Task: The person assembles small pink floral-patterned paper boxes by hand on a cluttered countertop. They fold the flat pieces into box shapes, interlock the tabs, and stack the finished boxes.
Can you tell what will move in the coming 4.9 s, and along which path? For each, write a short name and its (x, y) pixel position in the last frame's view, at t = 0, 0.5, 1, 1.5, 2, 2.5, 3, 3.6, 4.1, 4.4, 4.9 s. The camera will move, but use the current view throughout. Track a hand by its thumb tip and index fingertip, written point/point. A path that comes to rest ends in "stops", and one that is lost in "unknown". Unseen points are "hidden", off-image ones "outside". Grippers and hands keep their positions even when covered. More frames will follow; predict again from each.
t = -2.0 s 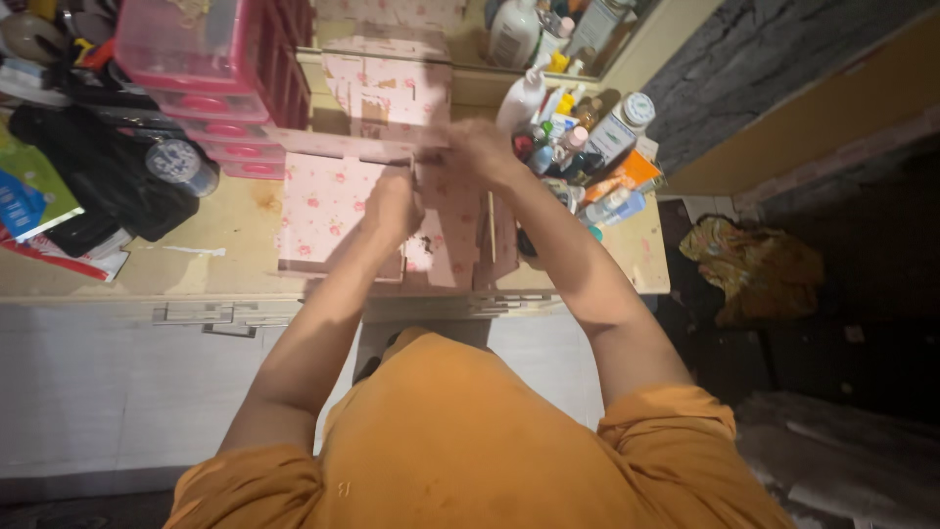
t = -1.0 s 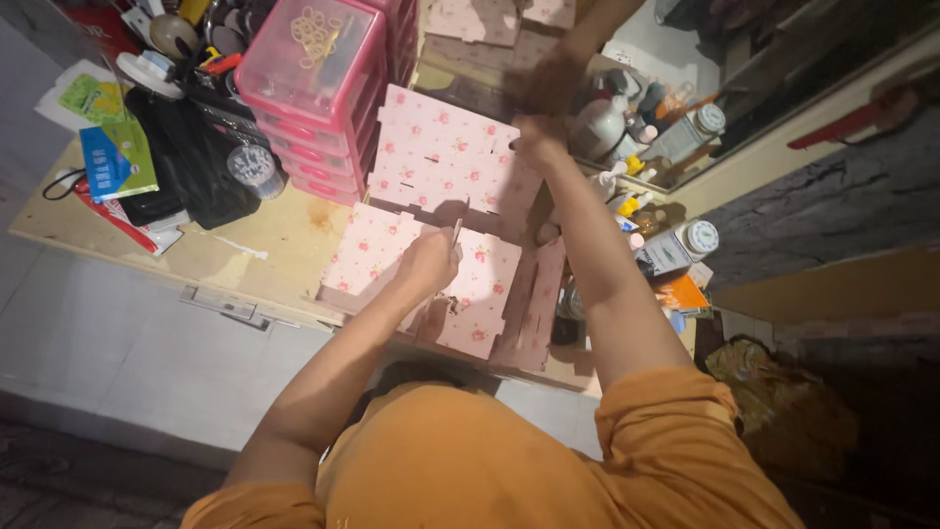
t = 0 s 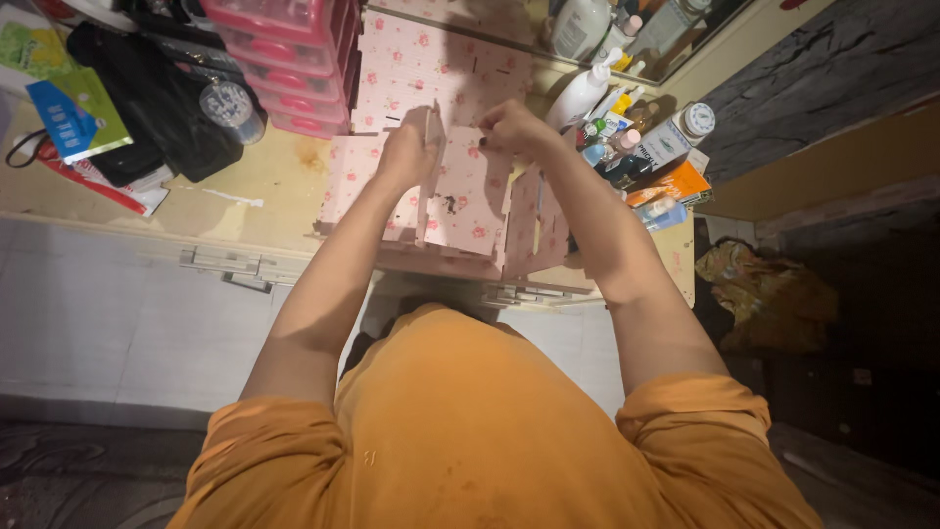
pink floral divider panel: (430, 169) (425, 180) (415, 175) (424, 189) (415, 199) (412, 196) (401, 199) stops
narrow pink floral strip: (331, 229) (331, 229) (331, 229) (331, 229) (337, 237) (333, 240) (335, 238) (384, 249) (373, 238) (345, 243) (377, 240)
left hand: (432, 142)/(433, 122) (429, 152)/(425, 141) (416, 178)/(411, 174) (383, 228)/(397, 203) (396, 250)/(413, 239) (388, 254)/(410, 243) (393, 252)/(407, 243) (379, 249)/(386, 236) (362, 248)/(369, 238) (396, 247)/(398, 241) (375, 245)/(388, 229)
right hand: (483, 145)/(483, 131) (504, 106)/(499, 94) (463, 65)/(442, 54) (412, 112)/(422, 95) (420, 186)/(426, 189) (430, 219)/(431, 224) (444, 224)/(443, 234) outside (428, 105)/(432, 109) (427, 236)/(426, 224) (423, 244)/(431, 244)

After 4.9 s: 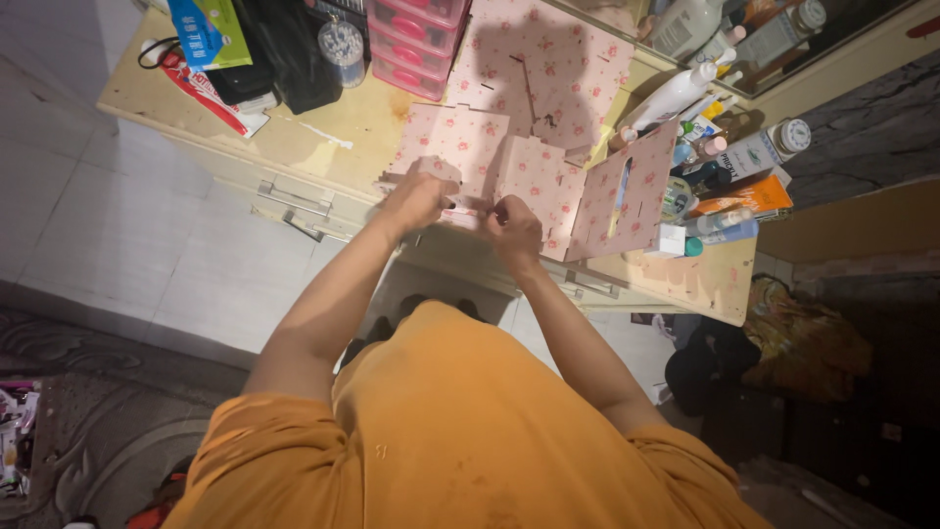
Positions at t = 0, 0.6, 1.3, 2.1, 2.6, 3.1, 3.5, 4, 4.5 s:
pink floral divider panel: (496, 170) (496, 170) (496, 170) (496, 170) (515, 164) (510, 157) (517, 165) (527, 143) (528, 152)
small pink floral rectangular panel: (452, 147) (452, 147) (452, 147) (452, 147) (451, 153) (441, 158) (457, 123) (559, 1) (542, 20)
narrow pink floral strip: (448, 198) (448, 36) (567, 13) hidden hidden hidden hidden hidden hidden
left hand: (442, 203)/(458, 190) (418, 70)/(437, 48) (504, 45)/(526, 4) (451, 194)/(468, 166) (466, 204)/(478, 180) (453, 199)/(467, 175) (453, 159)/(469, 123) (543, 68)/(568, 45) (507, 112)/(529, 77)
right hand: (490, 211)/(498, 212) (468, 199)/(465, 199) (575, 49)/(584, 38) (492, 156)/(517, 146) (502, 179)/(501, 174) (505, 164)/(516, 155) (514, 176)/(514, 166) (520, 178)/(525, 157) (524, 185)/(530, 166)

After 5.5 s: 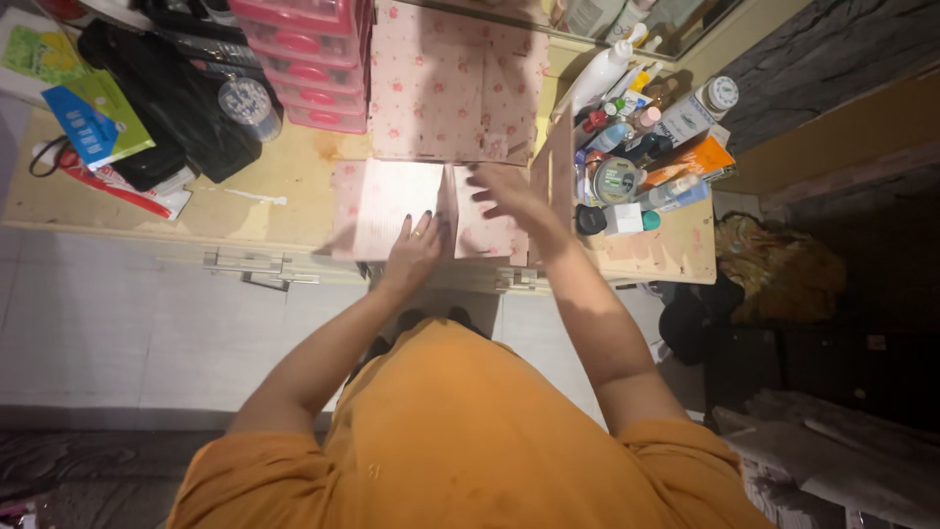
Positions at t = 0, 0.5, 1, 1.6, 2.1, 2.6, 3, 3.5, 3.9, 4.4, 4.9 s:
pink floral divider panel: (448, 209) (441, 105) (438, 48) (414, 11) (390, 4) outside (385, 22) (385, 22) (432, 79) (493, 88) (480, 75)
long pink floral shelf panel: (433, 210) (448, 173) (463, 126) (428, 106) (446, 91) (443, 85) (410, 107) (395, 121) (418, 129) (447, 161) (410, 161)
left hand: (434, 241)/(439, 218) (427, 153)/(442, 149) (446, 102)/(447, 85) (437, 67)/(431, 60) (423, 52)/(427, 33) (420, 53)/(425, 34) (402, 99)/(415, 77) (366, 116)/(376, 102) (403, 120)/(417, 96) (434, 138)/(440, 130) (431, 220)/(439, 185)
right hand: (482, 172)/(474, 169) (538, 143)/(534, 138) (475, 127)/(479, 109) (460, 82)/(462, 74) (512, 115)/(518, 111) (517, 85)/(517, 81) outside outside (431, 48)/(426, 56) (499, 36)/(492, 41) (488, 104)/(491, 106)

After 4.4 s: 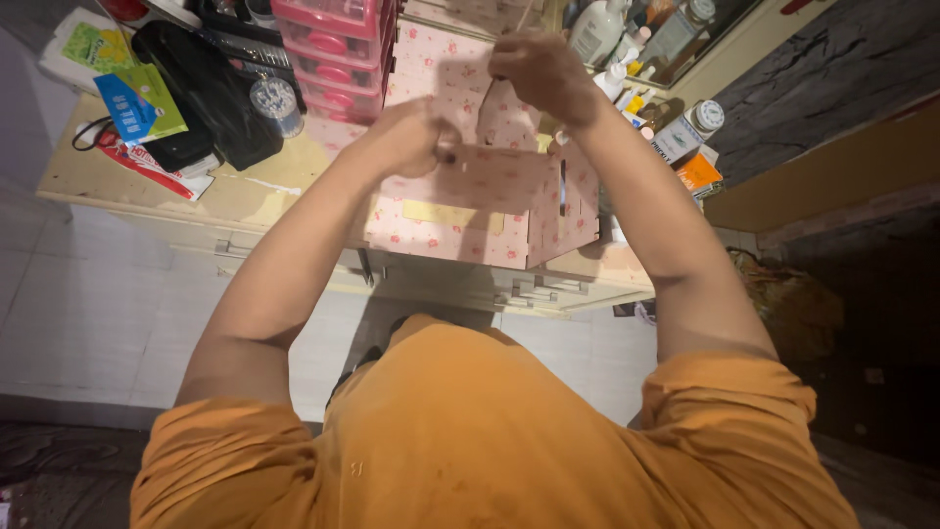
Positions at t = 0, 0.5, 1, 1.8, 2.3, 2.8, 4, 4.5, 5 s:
pink floral panel with long slot: (562, 198) (562, 198) (562, 198) (584, 200) (560, 210) (586, 171) (439, 152) (451, 153) (458, 141)
pink floral divider panel: (499, 110) (488, 100) (463, 154) (451, 189) (451, 189) (451, 189) hidden hidden hidden
long pink floral shelf panel: (455, 173) (420, 175) (367, 179) stops
left hand: (444, 154)/(450, 148) (436, 232)/(446, 200) (428, 244)/(424, 209) (467, 258)/(479, 225) (465, 253)/(475, 224) (459, 248)/(466, 225) (393, 183)/(387, 162) (385, 172)/(372, 157) (376, 158)/(377, 142)
right hand: (506, 67)/(499, 71) (494, 127)/(496, 129) (473, 214)/(470, 208) (524, 264)/(546, 247) (525, 243)/(528, 238) (533, 241)/(533, 242) (490, 207)/(480, 182) (523, 147)/(521, 134) (533, 105)/(535, 95)

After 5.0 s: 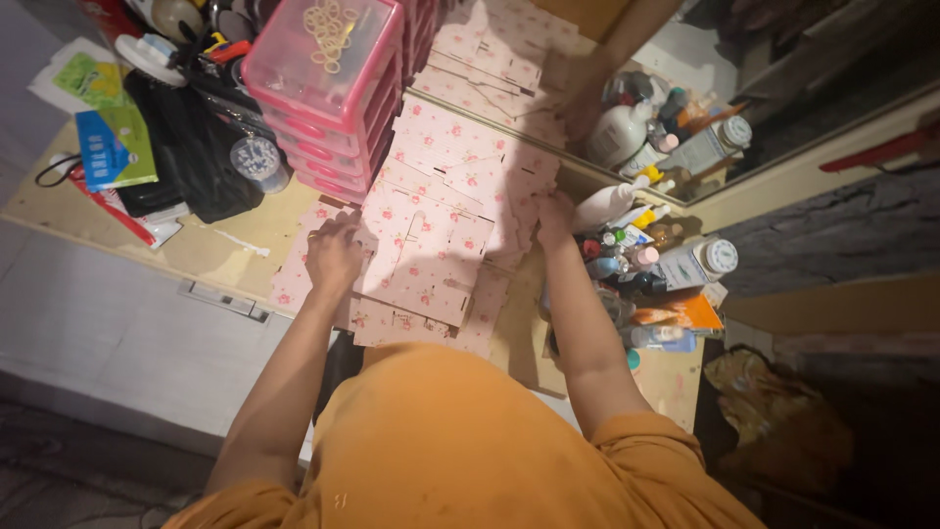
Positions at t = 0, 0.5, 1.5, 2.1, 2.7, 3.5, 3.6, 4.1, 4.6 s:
large pink floral panel: (473, 169) (471, 170) (499, 128) (500, 153) (468, 193) (497, 174) stops
pink floral panel with long slot: (423, 253) (423, 253) (423, 253) (423, 253) (423, 253) (423, 253) (423, 253) (424, 293) (429, 289)
left hand: (350, 239)/(355, 222) (361, 254)/(350, 226) (367, 257)/(367, 236) (365, 240)/(358, 215) (381, 225)/(380, 225) (355, 247)/(339, 230) (368, 262)/(344, 237) (388, 276)/(350, 246) (383, 277)/(370, 262)
right hand: (534, 194)/(538, 183) (537, 186)/(537, 178) (580, 153)/(588, 151) (600, 170)/(605, 163) (554, 195)/(561, 177) (586, 179)/(605, 168) (600, 178)/(607, 171) (600, 185)/(599, 174) (588, 189)/(588, 179)

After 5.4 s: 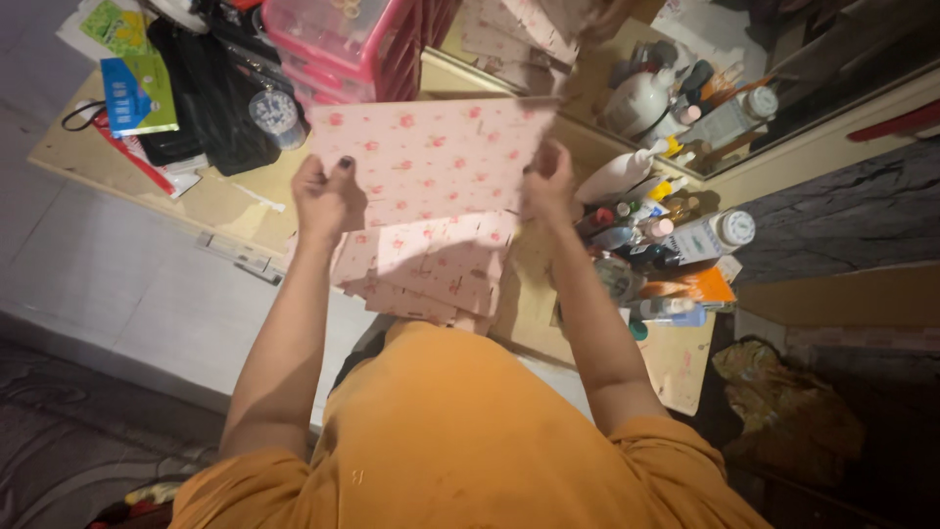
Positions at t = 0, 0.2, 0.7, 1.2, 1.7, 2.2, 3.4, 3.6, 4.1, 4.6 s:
large pink floral panel: (429, 159) (383, 167) (316, 175) (275, 162) (325, 170) (326, 174) (314, 177) (326, 181) (341, 190) (361, 186)
pink floral panel with long slot: (438, 262) (438, 262) (452, 223) (467, 211) (529, 177) (536, 180) (487, 142) (492, 143) (488, 158) (491, 197)
left hand: (348, 159)/(341, 171) (299, 175)/(297, 175) (238, 192)/(237, 201) (199, 196)/(196, 195) (244, 196)/(243, 185) (249, 192)/(249, 182) (241, 205)/(235, 237) (256, 229)/(258, 250) (271, 242)/(272, 238) (255, 200)/(193, 214)
right hand: (536, 165)/(545, 149) (456, 230)/(455, 219) (429, 267)/(422, 253) (460, 239)/(455, 230) (551, 209)/(561, 185) (562, 210)/(579, 186) (516, 168)/(521, 147) (522, 174)/(526, 148) (510, 199)/(514, 168) (506, 238)/(510, 206)

